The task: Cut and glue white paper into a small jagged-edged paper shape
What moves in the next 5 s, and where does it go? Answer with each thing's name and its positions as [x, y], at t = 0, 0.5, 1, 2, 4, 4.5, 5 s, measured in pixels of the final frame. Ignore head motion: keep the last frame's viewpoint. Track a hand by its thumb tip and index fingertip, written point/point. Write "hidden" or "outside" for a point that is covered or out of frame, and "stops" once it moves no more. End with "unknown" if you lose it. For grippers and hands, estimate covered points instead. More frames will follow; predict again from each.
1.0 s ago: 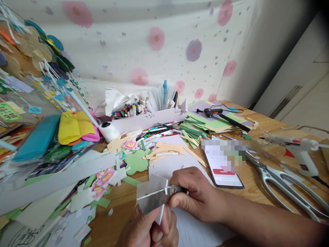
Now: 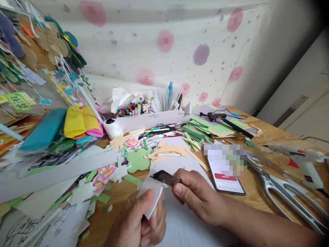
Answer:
metal craft knife: [171, 180] [171, 182] [170, 181] [168, 183] [165, 199] [166, 195] [174, 179]
right hand: [174, 187]/[179, 199] [174, 191]/[177, 198] [173, 190]/[177, 197] [170, 191]/[181, 202] [175, 206]/[166, 201] [175, 202]/[168, 197] [180, 186]/[175, 185]

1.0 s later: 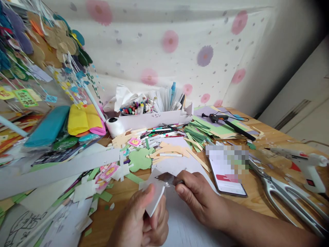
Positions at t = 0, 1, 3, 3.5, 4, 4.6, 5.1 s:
small folded white paper: [154, 191] [155, 193] hidden hidden [152, 187] [157, 183] [155, 190]
metal craft knife: [173, 180] [172, 182] [169, 198] [170, 194] [178, 178] [181, 165] [171, 176]
right hand: [176, 189]/[180, 197] [174, 190]/[184, 201] [180, 205]/[170, 200] [180, 201]/[172, 196] [185, 186]/[179, 184] [183, 177]/[177, 186] [175, 184]/[181, 192]

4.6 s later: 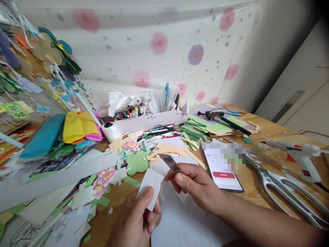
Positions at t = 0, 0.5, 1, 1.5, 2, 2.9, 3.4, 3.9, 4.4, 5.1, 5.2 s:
small folded white paper: [151, 186] [147, 193] [149, 196] [148, 189] [151, 185] [148, 190] [147, 191] [143, 183] [147, 188] [150, 192] [149, 191]
metal craft knife: [173, 166] [165, 177] [163, 182] [174, 165] [170, 172] [164, 207] [164, 203] [161, 188] [164, 187] [162, 193] [163, 192]
left hand: [152, 185]/[156, 214] [147, 187]/[147, 223] [149, 189]/[148, 227] [150, 189]/[150, 220] [156, 183]/[153, 205] [153, 192]/[147, 222] [150, 193]/[144, 231] [148, 185]/[151, 213] [148, 190]/[150, 213] [152, 198]/[154, 212] [151, 199]/[152, 218]
right hand: [174, 179]/[170, 187] [169, 185]/[175, 193] [167, 189]/[175, 197] [175, 175]/[167, 181] [169, 185]/[170, 194] [171, 209]/[167, 208] [172, 206]/[168, 202] [171, 191]/[165, 202] [171, 185]/[171, 207] [169, 192]/[172, 209] [169, 191]/[172, 210]

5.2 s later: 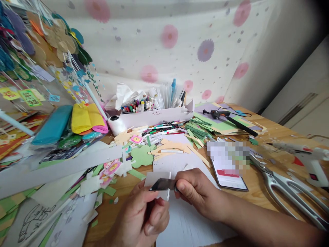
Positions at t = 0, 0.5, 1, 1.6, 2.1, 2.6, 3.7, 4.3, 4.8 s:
metal craft knife: [170, 185] [172, 185] [169, 186] [167, 188] [176, 172] [171, 193] [172, 194] [172, 192] [172, 199]
left hand: [160, 190]/[160, 207] [157, 189]/[155, 212] [160, 190]/[154, 213] [162, 188]/[159, 210] [157, 180]/[156, 216] [157, 181]/[154, 214] [158, 184]/[156, 220] [158, 182]/[157, 218] [160, 187]/[158, 224]
right hand: [178, 183]/[178, 202] [176, 182]/[179, 202] [176, 184]/[180, 206] [177, 183]/[178, 205] [187, 175]/[174, 185] [182, 195]/[168, 197] [181, 193]/[171, 197] [180, 194]/[170, 197] [182, 202]/[174, 198]

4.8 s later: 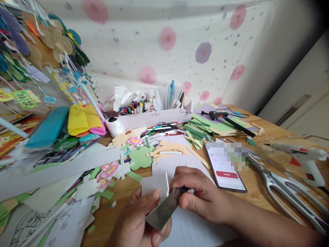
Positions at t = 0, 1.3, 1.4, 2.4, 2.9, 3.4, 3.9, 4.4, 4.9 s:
small folded white paper: [155, 187] [154, 185] [154, 185] [155, 184] [155, 185] [150, 181] [153, 187] [154, 189] [152, 186]
metal craft knife: [171, 202] [167, 188] [167, 188] [168, 186] [166, 191] [177, 179] [170, 205] [171, 205] [171, 198]
left hand: [159, 190]/[157, 229] [158, 193]/[150, 223] [157, 194]/[153, 218] [158, 191]/[153, 221] [156, 195]/[155, 220] [157, 183]/[156, 210] [157, 189]/[158, 213] [159, 193]/[166, 207] [155, 188]/[158, 229]
right hand: [182, 206]/[173, 201] [175, 186]/[176, 202] [175, 186]/[177, 202] [175, 186]/[176, 198] [175, 187]/[178, 206] [182, 185]/[169, 189] [182, 209]/[167, 204] [180, 209]/[172, 206] [181, 203]/[172, 199]

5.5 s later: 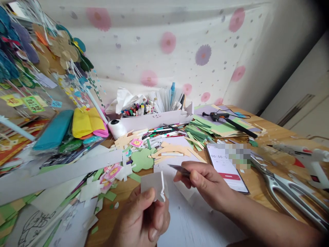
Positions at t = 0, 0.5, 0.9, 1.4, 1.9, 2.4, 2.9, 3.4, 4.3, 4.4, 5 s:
small folded white paper: [153, 186] [161, 186] [162, 188] [153, 178] [152, 179] [153, 182] [153, 184] [150, 183] [145, 177] [147, 178] [150, 179]
metal craft knife: [184, 172] [181, 174] [180, 167] [174, 174] [165, 185] [169, 189] [170, 189] [169, 191] [164, 178] [165, 179] [173, 171]
left hand: [156, 187]/[160, 206] [168, 187]/[165, 205] [169, 189]/[166, 203] [162, 180]/[164, 193] [159, 185]/[159, 213] [158, 189]/[159, 220] [157, 192]/[159, 216] [155, 188]/[155, 224] [156, 179]/[158, 196] [157, 180]/[158, 198] [158, 180]/[162, 198]
right hand: [190, 175]/[177, 185] [173, 194]/[180, 195] [174, 185]/[177, 185] [180, 178]/[168, 184] [175, 188]/[166, 198] [178, 192]/[168, 196] [178, 195]/[168, 193] [175, 197]/[170, 201] [173, 184]/[167, 182] [172, 185]/[166, 180] [181, 178]/[178, 182]

